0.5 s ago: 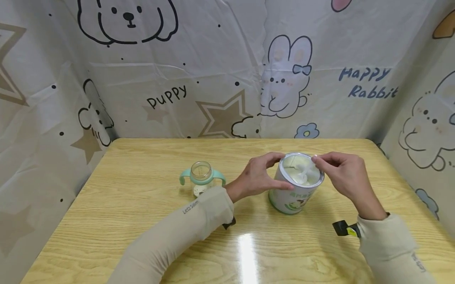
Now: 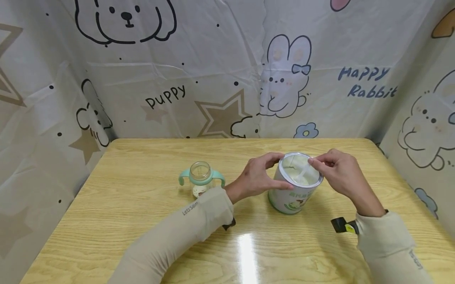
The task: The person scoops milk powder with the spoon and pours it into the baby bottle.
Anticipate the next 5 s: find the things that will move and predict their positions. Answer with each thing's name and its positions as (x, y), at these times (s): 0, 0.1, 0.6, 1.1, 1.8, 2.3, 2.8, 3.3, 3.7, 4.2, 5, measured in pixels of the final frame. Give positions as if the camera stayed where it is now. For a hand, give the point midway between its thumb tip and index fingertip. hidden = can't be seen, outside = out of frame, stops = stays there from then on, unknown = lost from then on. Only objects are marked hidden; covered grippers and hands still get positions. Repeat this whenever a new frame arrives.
white plastic measuring spoon: (304, 171) (303, 172) (299, 174) (301, 172) (304, 162) (308, 164) (309, 160) (311, 154) (307, 150) (296, 146) (278, 143)
left hand: (287, 171) (288, 171) (288, 171) (287, 171) (287, 171) (286, 171) (279, 170) (268, 167) (260, 164) (249, 161) (230, 158)
right hand: (308, 161) (306, 162) (301, 165) (305, 163) (316, 153) (320, 152) (323, 148) (325, 143) (322, 138) (312, 134) (293, 131)

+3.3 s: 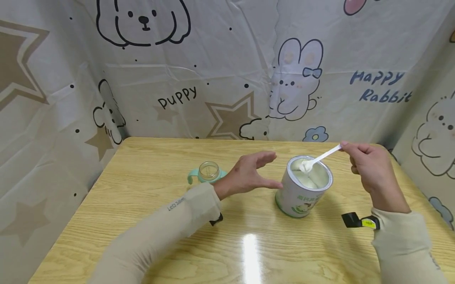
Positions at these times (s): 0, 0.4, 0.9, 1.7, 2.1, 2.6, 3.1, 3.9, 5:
white plastic measuring spoon: (321, 157) (317, 153) (306, 148) (287, 145) (277, 144) (264, 144) (252, 144) (236, 149) (220, 158)
left hand: (277, 169) (269, 166) (258, 162) (239, 159) (230, 159) (218, 161) (213, 166) (212, 171) (212, 172)
right hand: (336, 146) (333, 142) (322, 137) (302, 133) (292, 133) (279, 132) (267, 133) (251, 137) (233, 148)

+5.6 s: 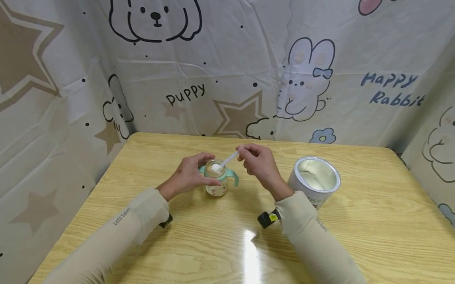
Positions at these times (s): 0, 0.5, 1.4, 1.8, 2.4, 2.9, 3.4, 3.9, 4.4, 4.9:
white plastic measuring spoon: (226, 161) (227, 162) (229, 162) (231, 159) (235, 156) (246, 153) (255, 151) (265, 150) (274, 151) (282, 151)
right hand: (236, 150) (240, 154) (244, 153) (246, 150) (252, 147) (263, 146) (272, 144) (283, 143) (292, 144) (301, 144)

